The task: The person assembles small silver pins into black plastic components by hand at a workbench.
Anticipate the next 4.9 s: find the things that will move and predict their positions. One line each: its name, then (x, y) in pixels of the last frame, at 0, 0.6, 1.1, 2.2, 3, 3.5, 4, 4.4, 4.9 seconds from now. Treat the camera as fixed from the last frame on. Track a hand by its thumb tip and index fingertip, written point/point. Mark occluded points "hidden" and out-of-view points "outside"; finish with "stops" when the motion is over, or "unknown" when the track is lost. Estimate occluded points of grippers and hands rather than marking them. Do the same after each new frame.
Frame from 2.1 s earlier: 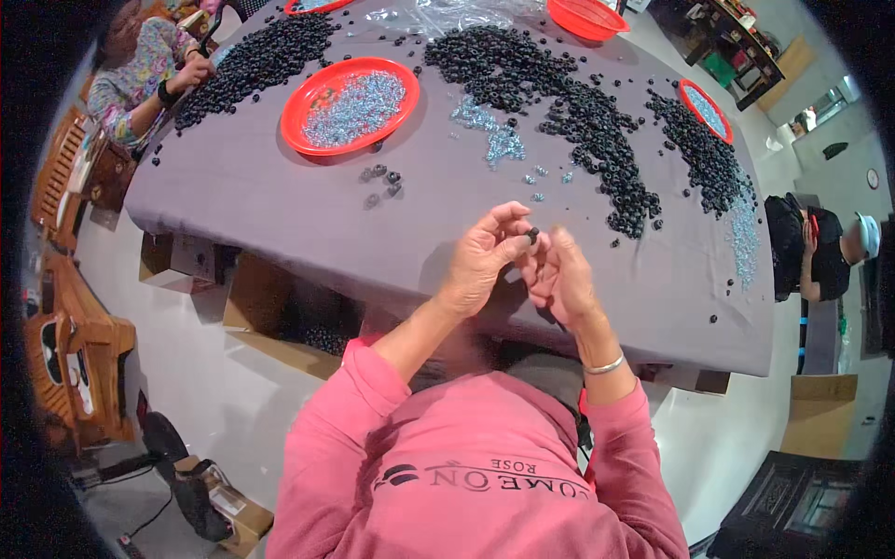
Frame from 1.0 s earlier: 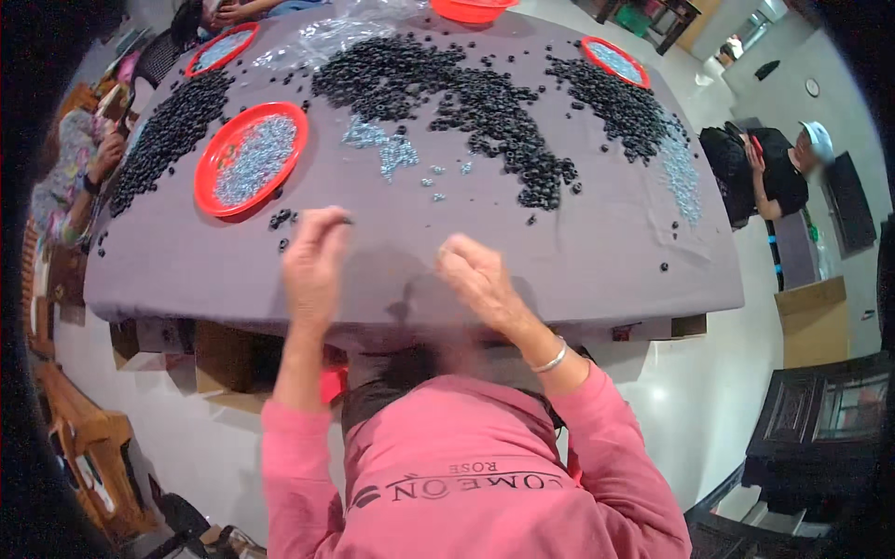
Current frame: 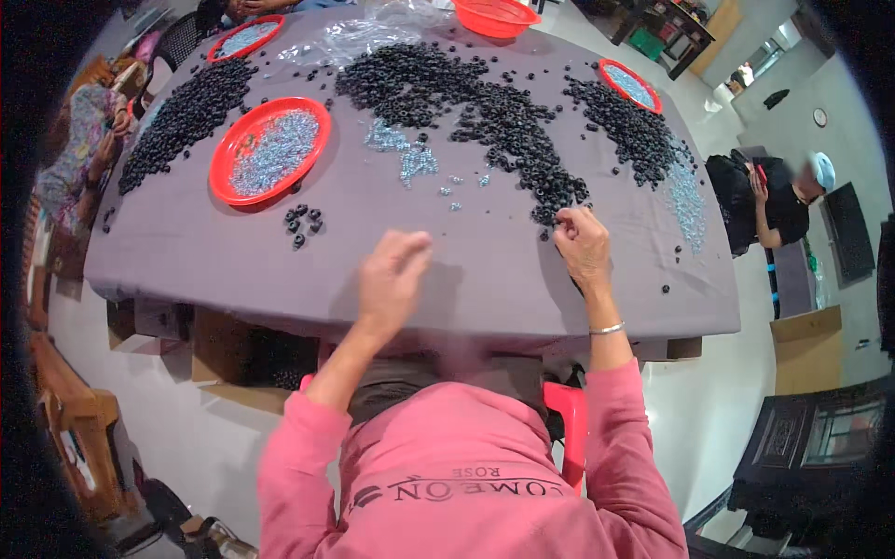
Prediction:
black plastic component: (565, 224) (454, 255) (446, 258) (456, 274) (452, 281) (434, 262) (403, 233) stops
left hand: (421, 253)/(426, 241) (446, 265)/(449, 244) (439, 263)/(447, 249) (443, 272)/(457, 262) (442, 279)/(459, 269) (429, 267)/(436, 258) (399, 237)/(405, 230) stops
right hand: (565, 224)/(563, 214) (462, 260)/(462, 252) (457, 266)/(461, 253) (456, 282)/(461, 267) (454, 287)/(444, 268) (478, 256)/(477, 248) (490, 172)/(487, 163) (464, 175)/(465, 171) (513, 121)/(515, 117)

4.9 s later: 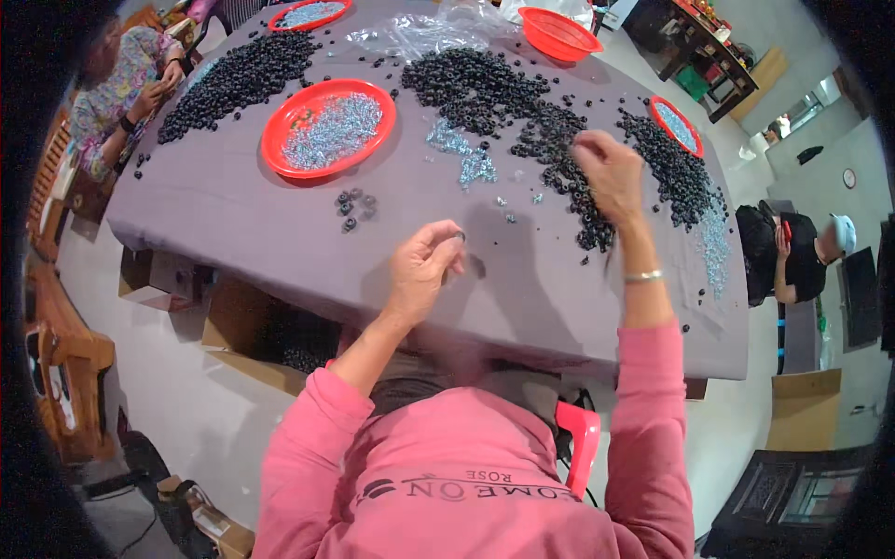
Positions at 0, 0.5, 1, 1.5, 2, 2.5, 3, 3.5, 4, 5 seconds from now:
black plastic component: (460, 236) (459, 234) (460, 237) (477, 232) (476, 238) (475, 245) (486, 250) stops
small silver pin: hidden hidden hidden (509, 198) (494, 220) (477, 244) (486, 249) (496, 252) (496, 251) hidden
black plastic cap: hidden hidden hidden hidden (585, 258) (577, 258) (571, 258) (564, 259) (495, 246) (494, 247)
left hand: (455, 241)/(460, 233) (456, 239)/(460, 231) (457, 241)/(461, 233) (470, 235)/(476, 225) (462, 237)/(465, 226) (469, 246)/(476, 234) (480, 250)/(487, 244) stops
right hand: (578, 145)/(580, 141) (575, 170)/(574, 172) (547, 178)/(543, 178) (521, 202)/(513, 196) (485, 237)/(478, 224) (581, 257)/(578, 248) (586, 261)/(588, 256) (568, 260)/(570, 252) (506, 248)/(501, 242) (527, 242)/(514, 227)

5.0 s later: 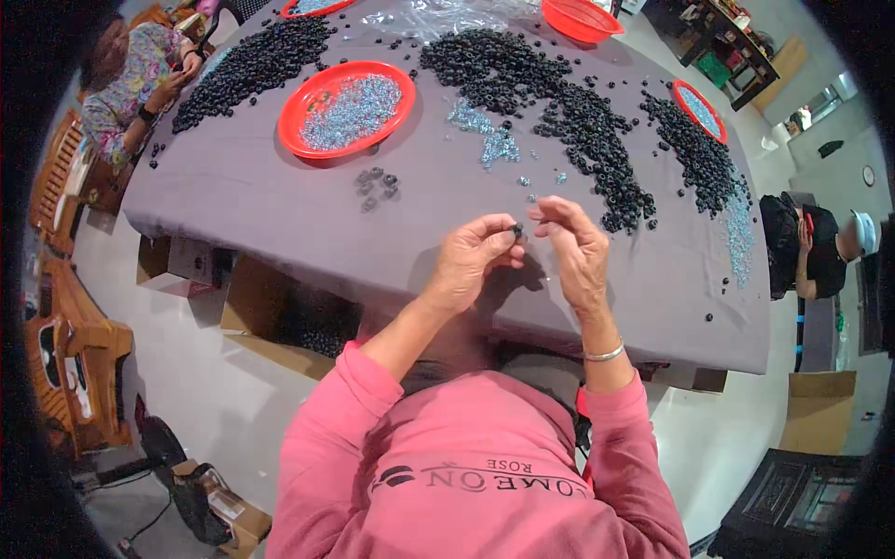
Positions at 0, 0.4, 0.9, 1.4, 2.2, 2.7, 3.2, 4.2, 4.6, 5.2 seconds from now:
black plastic component: (516, 231) (513, 224) (516, 231) (512, 228) (506, 222) hidden hidden (378, 173) (382, 171) hidden
black plastic component: (652, 224) (652, 224) (652, 224) (652, 224) (652, 224) (652, 224) (652, 224) (652, 224) (657, 222) (532, 224)
left hand: (507, 232)/(514, 223) (503, 228)/(510, 220) (508, 230)/(518, 219) (496, 229)/(502, 218) (479, 228)/(484, 210) (488, 226)/(495, 218) (492, 241)/(499, 230) (376, 183)/(369, 170) (440, 208)/(443, 192) (518, 233)/(522, 220)
right hand: (552, 222)/(539, 207) (552, 217)/(543, 213) (526, 230)/(518, 218) (517, 226)/(514, 219) (513, 226)/(521, 213) (517, 218)/(491, 236) (501, 225)/(488, 238) (669, 230)/(669, 229) (650, 224)/(655, 221) (535, 232)/(539, 219)

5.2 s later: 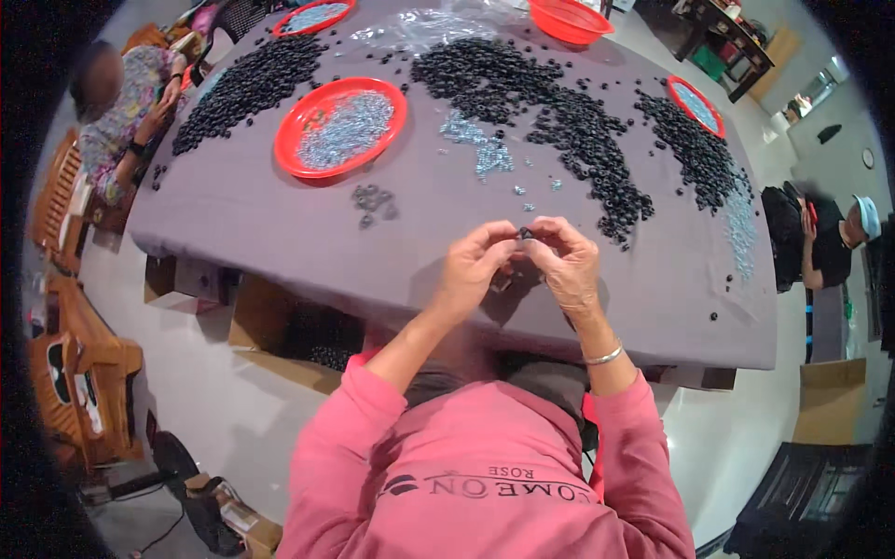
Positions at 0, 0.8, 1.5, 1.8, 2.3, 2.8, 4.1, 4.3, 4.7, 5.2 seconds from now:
black plastic component: (524, 233) (515, 256) (488, 237) (494, 242) (495, 241) (495, 241) (476, 227) (478, 228) (484, 229) (490, 235)
left hand: (511, 244)/(515, 230) (507, 252)/(515, 244) (482, 239)/(488, 226) (485, 241)/(494, 233) (489, 241)/(499, 231) (490, 241)/(498, 233) (469, 226)/(471, 215) (471, 229)/(474, 218) (478, 229)/(485, 220) (484, 234)/(490, 219)
right hand: (529, 241)/(532, 227) (520, 254)/(517, 252) (592, 202)/(593, 198) (545, 161)/(544, 158) (538, 163)/(539, 161) (556, 148)/(555, 145) (549, 154)/(548, 153) (537, 128)/(536, 123) (518, 144)/(521, 141) (511, 225)/(505, 218)

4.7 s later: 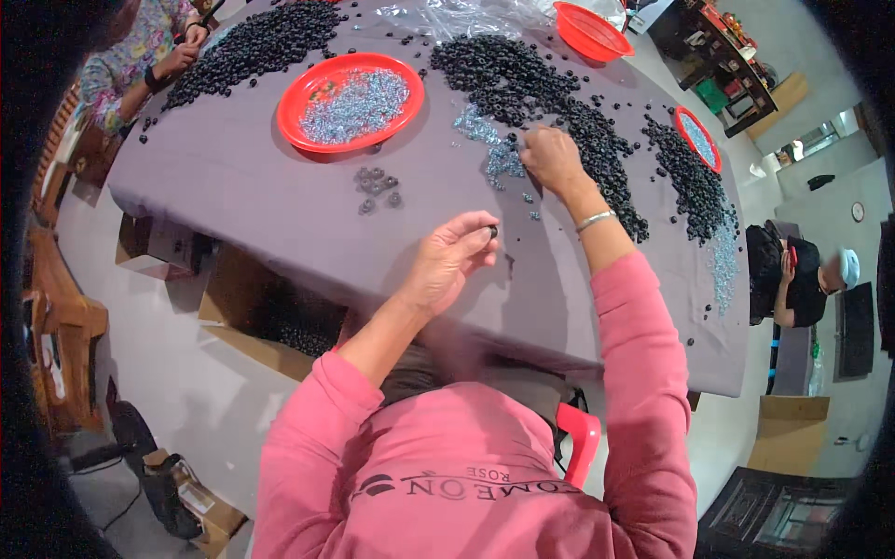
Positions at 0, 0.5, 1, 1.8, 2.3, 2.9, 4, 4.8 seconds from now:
black plastic component: (492, 232) (501, 240) (510, 245) (525, 253) (525, 259) (526, 262) (518, 255) (517, 245)
small silver pin: hidden (505, 230) (506, 238) (508, 249) (515, 253) (518, 257) hidden hidden
black plastic cap: hidden (599, 241) (599, 241) (599, 241) (589, 237) (555, 251) (522, 253) (522, 243)
left hand: (485, 231)/(492, 223) (490, 237)/(497, 223) (490, 234)/(491, 222) (501, 251)/(509, 241) (507, 255)/(514, 245) (511, 259)/(512, 241) (507, 250)/(506, 234) (506, 245)/(509, 225)
right hand: (527, 150)/(530, 147) (519, 232)/(514, 224) (511, 240)/(494, 228) (602, 239)/(602, 235) (589, 238)/(586, 232) (546, 251)/(544, 239) (524, 244)/(522, 243) (535, 229)/(515, 249)

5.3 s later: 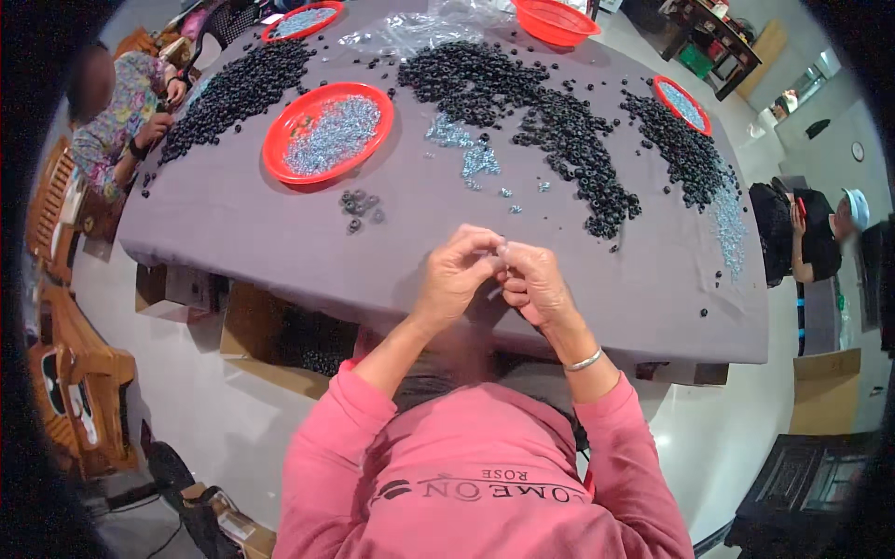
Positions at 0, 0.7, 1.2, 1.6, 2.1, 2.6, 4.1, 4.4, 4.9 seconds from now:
black plastic component: (434, 219) (352, 195) (413, 195) stops
black plastic component: hidden hidden hidden hidden (612, 215) (516, 239) (506, 260) stops
left hand: (494, 258)/(498, 242) (401, 211)/(397, 198) (366, 204)/(359, 181) (458, 241)/(457, 223) unknown
right hand: (504, 246)/(502, 261) (516, 264)/(512, 265) (591, 267)/(587, 268) (634, 223)/(635, 220) (611, 218)/(610, 212) (521, 245)/(536, 203) (517, 263)/(516, 255) stops

